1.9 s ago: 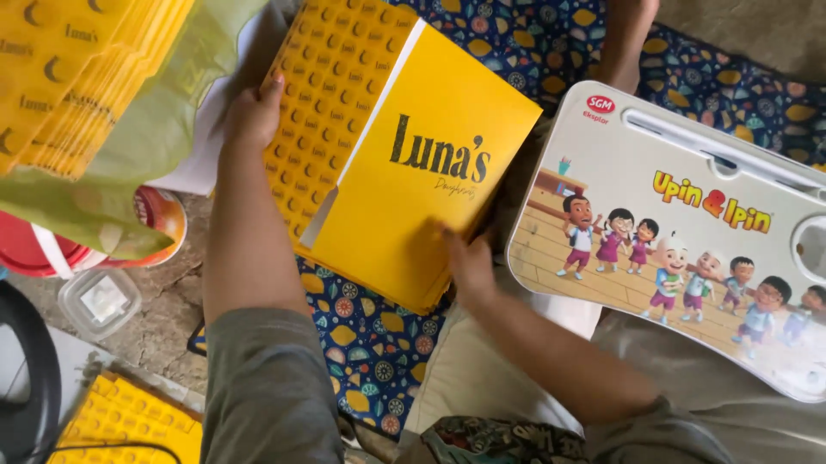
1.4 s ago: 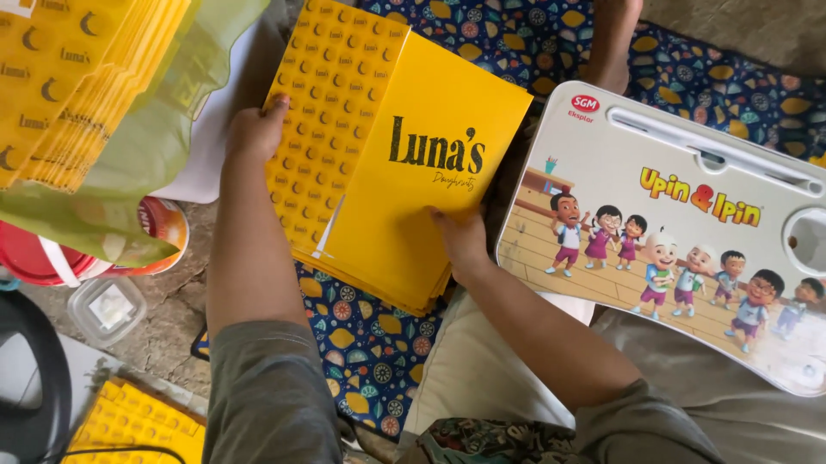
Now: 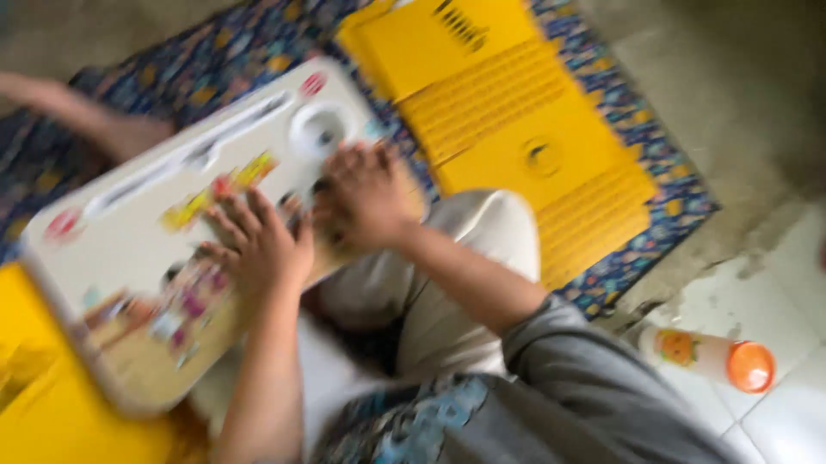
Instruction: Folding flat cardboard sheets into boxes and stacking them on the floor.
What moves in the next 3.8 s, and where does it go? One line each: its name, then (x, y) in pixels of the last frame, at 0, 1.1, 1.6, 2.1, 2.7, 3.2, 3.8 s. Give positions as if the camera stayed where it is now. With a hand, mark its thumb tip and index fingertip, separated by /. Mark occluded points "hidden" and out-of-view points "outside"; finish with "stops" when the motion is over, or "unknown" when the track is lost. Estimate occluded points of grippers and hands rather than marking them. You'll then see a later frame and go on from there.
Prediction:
yellow and white die-cut cardboard sheet: (503, 129) (553, 117) (548, 120) (548, 117) (548, 120) (547, 121) (557, 117)
left hand: (309, 217)/(250, 192) (537, 115)/(496, 132) (533, 120)/(491, 133) (531, 122)/(490, 134) (525, 114)/(489, 129) (525, 117)/(492, 129) (530, 117)/(502, 130)
right hand: (335, 232)/(333, 165) (600, 161)/(634, 139) (607, 159)/(627, 147) (610, 158)/(631, 148) (615, 158)/(631, 144) (605, 163)/(631, 147) (645, 131)/(657, 124)

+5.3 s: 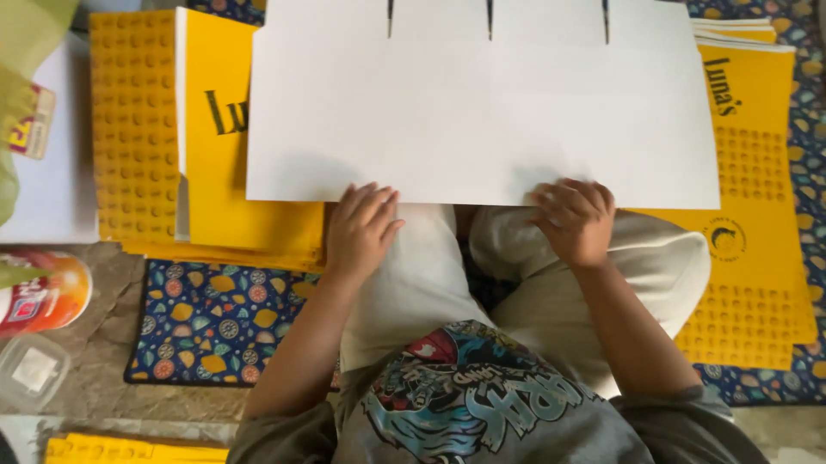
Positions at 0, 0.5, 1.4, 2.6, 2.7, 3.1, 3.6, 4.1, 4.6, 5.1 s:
yellow and white die-cut cardboard sheet: (478, 103) (447, 88) (388, 91) (388, 89) (389, 88) (406, 96) (404, 90) (498, 117) (522, 109) (567, 113)
left hand: (406, 218)/(400, 197) (385, 178)/(386, 177) (454, 216)/(438, 161) (429, 206)/(421, 158) (429, 206)/(420, 158) (424, 197)/(420, 160) (426, 195)/(422, 156) (535, 225)/(527, 199) (444, 204)/(423, 135) (451, 191)/(439, 182)
right hand: (525, 212)/(535, 196) (520, 177)/(517, 171) (484, 169)/(530, 127) (613, 195)/(644, 189) (627, 193)/(638, 191) (536, 218)/(557, 197) (569, 216)/(584, 192) (523, 220)/(542, 205) (531, 213)/(544, 181) (594, 203)/(612, 178)

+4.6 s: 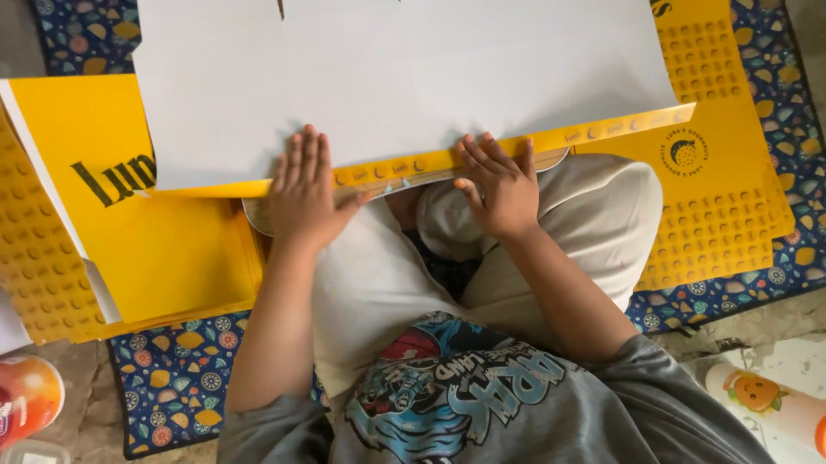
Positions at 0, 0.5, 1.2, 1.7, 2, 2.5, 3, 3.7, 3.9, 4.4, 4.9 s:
yellow and white die-cut cardboard sheet: (407, 77) (456, 65) (478, 64) (478, 58) (472, 53) (427, 55) (448, 52) (369, 71) (331, 78) (276, 87) (265, 60)
left hand: (367, 200)/(321, 138) (371, 184)/(357, 178) (373, 199)/(341, 152) (339, 206)/(280, 156) (334, 202)/(272, 155) (387, 224)/(339, 166) (372, 219)/(327, 168) (398, 211)/(386, 159) (409, 209)/(379, 155) (399, 191)/(389, 158) (440, 176)/(454, 134)
right hand: (452, 182)/(457, 143) (518, 148)/(527, 116) (459, 173)/(459, 150) (359, 209)/(374, 181) (330, 199)/(341, 181) (385, 188)/(382, 159) (487, 150)/(488, 128) (494, 149)/(495, 139) (442, 178)/(446, 162) (530, 155)/(531, 136) (500, 161)/(502, 148)

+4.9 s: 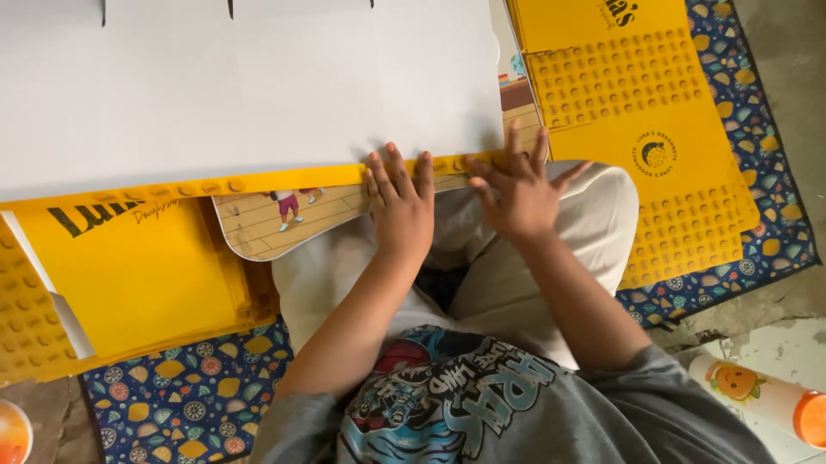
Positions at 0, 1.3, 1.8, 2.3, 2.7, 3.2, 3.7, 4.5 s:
yellow and white die-cut cardboard sheet: (226, 80) (381, 107) (393, 114) (382, 84) (371, 84) (377, 72) (393, 62) (374, 70)
left hand: (413, 192)/(425, 152) (333, 234)/(336, 238) (305, 241)/(317, 226) (297, 193)/(284, 200) (305, 187)/(293, 195) (329, 227)/(300, 216) (322, 208)/(308, 205) (316, 207)/(296, 155)
right hand: (472, 177)/(473, 164) (564, 168)/(608, 103) (533, 200)/(536, 190) (504, 111)/(570, 76) (354, 234)/(348, 173) (365, 239)/(359, 174) (338, 255)/(320, 203) (318, 243)/(313, 197)

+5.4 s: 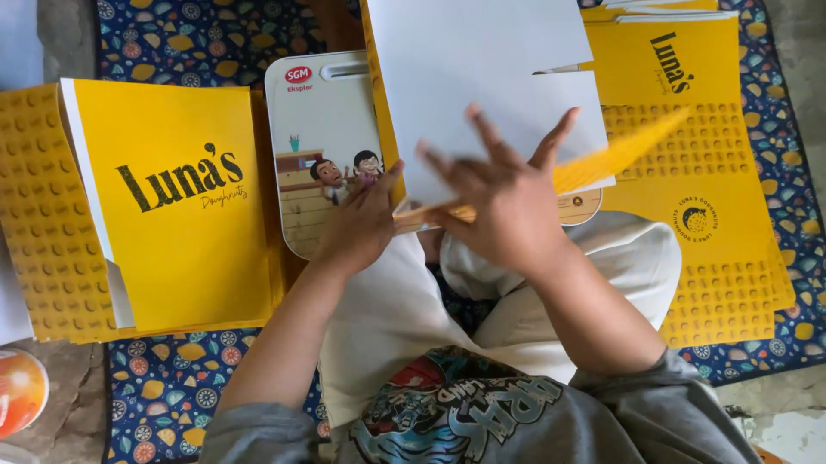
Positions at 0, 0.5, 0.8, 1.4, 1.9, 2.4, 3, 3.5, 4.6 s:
yellow and white die-cut cardboard sheet: (484, 84) (487, 103) (485, 102) (478, 99) (476, 93) (478, 97) (478, 103) (481, 105) (488, 122)
left hand: (385, 219)/(392, 188) (385, 200)/(399, 190) (394, 194)/(390, 161) (389, 205)/(387, 119) (398, 210)/(385, 123) (382, 215)/(381, 123) (393, 162)/(376, 98) (379, 128)/(368, 99) (432, 143)/(390, 110)
right hand: (430, 210)/(423, 139) (450, 270)/(436, 264) (450, 267)/(436, 262) (415, 186)/(402, 165) (396, 197)/(395, 151) (394, 201)/(394, 148) (391, 213)/(394, 154) (396, 216)/(417, 144) (448, 211)/(458, 191)

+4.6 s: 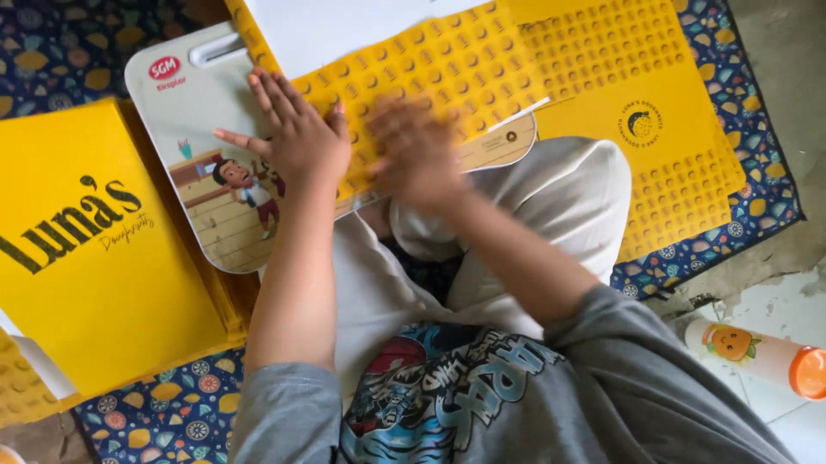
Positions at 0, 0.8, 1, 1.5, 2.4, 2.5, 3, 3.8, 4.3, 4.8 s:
yellow and white die-cut cardboard sheet: (387, 54) (378, 55) (378, 51) (388, 41) (398, 98) (373, 154) (372, 194) (367, 204) (363, 205) (345, 209)
left hand: (334, 98)/(275, 74) (394, 158)/(342, 85) (391, 152)/(333, 95) (296, 113)/(280, 81) (216, 62)/(186, 23) (214, 114)/(194, 74) (300, 146)/(273, 104) (303, 153)/(275, 119) (338, 128)/(304, 91) (314, 123)/(283, 85)
right hand: (376, 169)/(380, 144) (439, 80)/(464, 26) (438, 77)/(464, 25) (444, 79)/(468, 26) (576, 80)/(610, 31) (568, 70)/(604, 16) (289, 154)/(278, 74) (374, 130)/(400, 47) (424, 94)/(450, 31) (430, 118)/(467, 48)

